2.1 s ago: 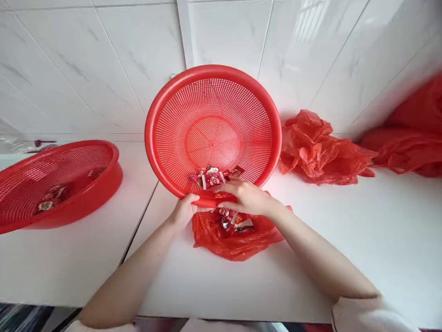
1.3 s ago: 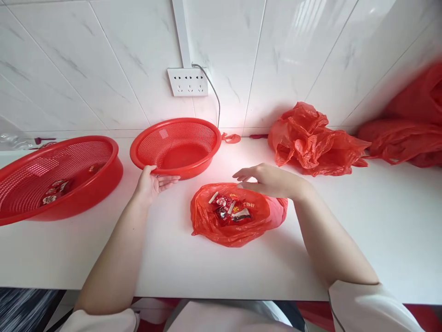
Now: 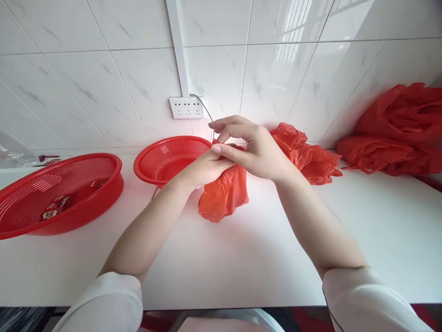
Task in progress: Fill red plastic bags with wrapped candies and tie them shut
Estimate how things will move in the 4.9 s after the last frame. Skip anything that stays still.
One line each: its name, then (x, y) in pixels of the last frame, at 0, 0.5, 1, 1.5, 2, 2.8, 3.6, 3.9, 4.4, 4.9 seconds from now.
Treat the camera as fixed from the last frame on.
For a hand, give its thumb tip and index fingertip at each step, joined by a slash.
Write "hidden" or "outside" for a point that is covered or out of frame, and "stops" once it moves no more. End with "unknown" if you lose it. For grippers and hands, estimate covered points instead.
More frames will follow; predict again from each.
red plastic bag: (223, 193) (217, 198) (208, 195) (211, 195) (210, 193) (231, 181) (258, 195) (367, 195) (389, 204) (389, 204)
red plastic bag: hidden hidden hidden hidden hidden hidden hidden hidden (311, 163) (247, 161)
left hand: (244, 154)/(248, 155) (215, 153)/(228, 160) (212, 163)/(217, 177) (209, 166)/(225, 156) (206, 161)/(220, 156) (178, 156)/(186, 167) (206, 179)/(209, 175) (203, 179)/(206, 175) (206, 182)/(211, 179) (225, 177)/(221, 150)
right hand: (220, 144)/(221, 149) (243, 155)/(244, 151) (229, 183)/(225, 184) (224, 164)/(217, 163) (225, 167)/(228, 163) (302, 122)/(280, 140) (273, 190)/(258, 186) (362, 182)/(362, 183) (289, 157)/(293, 150) (261, 161)/(257, 161)

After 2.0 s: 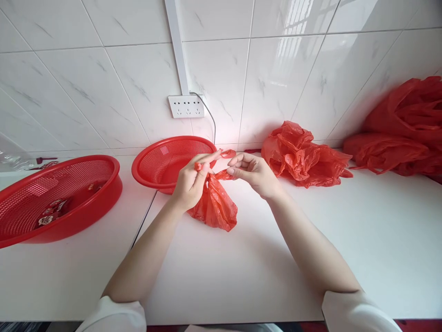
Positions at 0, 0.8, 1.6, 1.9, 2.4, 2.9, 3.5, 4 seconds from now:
red plastic bag: (214, 203) (238, 190) (264, 199) (382, 199) (409, 210) stops
red plastic bag: hidden hidden hidden hidden (320, 164) (255, 163) (241, 204) (242, 200)
left hand: (208, 165)/(224, 159) (177, 160)/(186, 170) (208, 183)/(211, 178) (205, 184)/(208, 179) (209, 187)/(213, 183) (230, 183)/(224, 152) (227, 187)/(222, 193) (215, 199)/(220, 190)
right hand: (230, 172)/(232, 166) (317, 121)/(289, 141) (280, 193)/(263, 189) (377, 185)/(376, 186) (296, 157)/(300, 150) (270, 164)/(264, 164) (283, 182)/(270, 187) (284, 194)/(295, 209)

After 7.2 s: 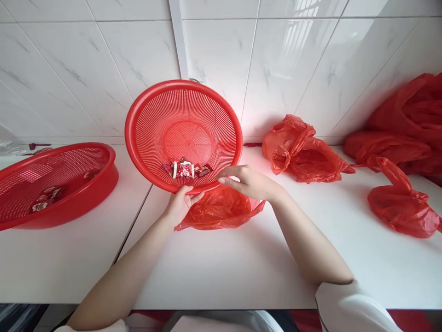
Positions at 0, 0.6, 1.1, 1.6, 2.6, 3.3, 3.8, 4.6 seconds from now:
red plastic colander basket: (184, 136) (208, 138) (185, 137) (176, 130) (191, 133) (183, 127) (199, 134) (221, 138)
red and white candy packet: (183, 170) (183, 170) (183, 170) (183, 170) (217, 179) (218, 208) stops
dark wrapped candy: (204, 171) (218, 183) (225, 189) (214, 204) (214, 204) hidden hidden hidden
left hand: (196, 187)/(197, 187) (205, 198)/(208, 191) (198, 193)/(204, 189) (195, 191)/(198, 183) (194, 191)/(199, 189) (194, 191)/(196, 184) (197, 193)/(203, 191) (205, 201)/(208, 194)
right hand: (224, 181)/(217, 182) (215, 201)/(215, 174) (224, 194)/(222, 190) (217, 184)/(218, 182) (220, 179)/(222, 183) (217, 185)/(216, 183) (215, 199)/(209, 194) (209, 206)/(200, 183)

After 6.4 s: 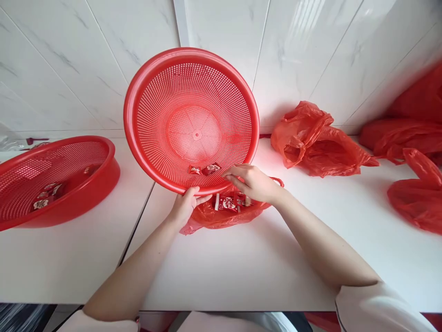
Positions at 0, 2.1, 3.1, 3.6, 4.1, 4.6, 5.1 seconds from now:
red plastic colander basket: (191, 122) outside outside (52, 191) (35, 182) stops
red plastic colander basket: (56, 182) hidden hidden (192, 152) (195, 144) stops
red plastic bag: (227, 209) (227, 209) (227, 209) (227, 209) (235, 206) (246, 202) hidden
small red and white wrapped candy: (211, 169) (239, 201) (239, 201) (239, 201) hidden hidden hidden
right hand: (230, 178)/(222, 180) (349, 116)/(382, 88) (96, 223)/(96, 198) (100, 203)/(110, 184) (183, 213)/(173, 209) (304, 151)/(303, 157) (227, 191)/(224, 176)

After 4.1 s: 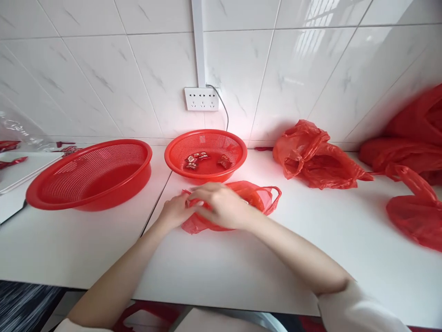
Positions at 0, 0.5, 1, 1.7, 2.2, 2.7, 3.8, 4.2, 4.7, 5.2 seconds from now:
red plastic bag: (238, 203) (245, 196) (246, 204) (240, 189) (236, 194) (243, 213) (231, 191) (234, 188) (239, 186) (248, 196)
left hand: (201, 204)/(195, 201) (187, 185)/(191, 187) (241, 161)/(237, 169) (230, 175)/(231, 166) (225, 159)/(216, 171) (255, 196)/(265, 192) (222, 153)/(239, 153) (226, 157)/(244, 157) (229, 162)/(237, 153) (226, 158)/(235, 160)
right hand: (195, 208)/(186, 204) (298, 162)/(298, 166) (232, 189)/(230, 178) (303, 137)/(302, 132) (245, 180)/(244, 179) (239, 187)/(234, 192) (263, 185)/(250, 185) (251, 177)/(240, 160) (240, 185)/(229, 158) (241, 182)/(241, 183)

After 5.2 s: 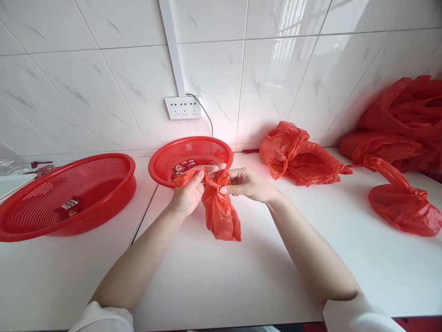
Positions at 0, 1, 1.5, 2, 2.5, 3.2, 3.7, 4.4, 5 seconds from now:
red plastic bag: (221, 210) (207, 209) (233, 230) (259, 211) (432, 208) stops
red plastic bag: hidden hidden hidden hidden hidden hidden hidden (286, 136) (218, 172)
bunch of crumpled red plastic bags: (300, 156) (300, 156) (300, 156) (300, 156) (300, 156) (307, 151) (284, 160) (281, 156) (281, 156)
left hand: (204, 169)/(214, 170) (189, 169)/(182, 178) (207, 190)/(212, 186) (204, 182)/(206, 183) (193, 173)/(195, 173) (203, 180)/(204, 183) (205, 184)/(205, 189) (196, 182)/(200, 184) (216, 183)/(206, 151)
right hand: (222, 192)/(224, 192) (246, 181)/(253, 186) (266, 183)/(271, 189) (265, 196)/(265, 196) (355, 169)/(352, 167) (372, 155)/(369, 145) (280, 174)/(284, 167) (296, 125)/(298, 126) (251, 175)/(251, 176)

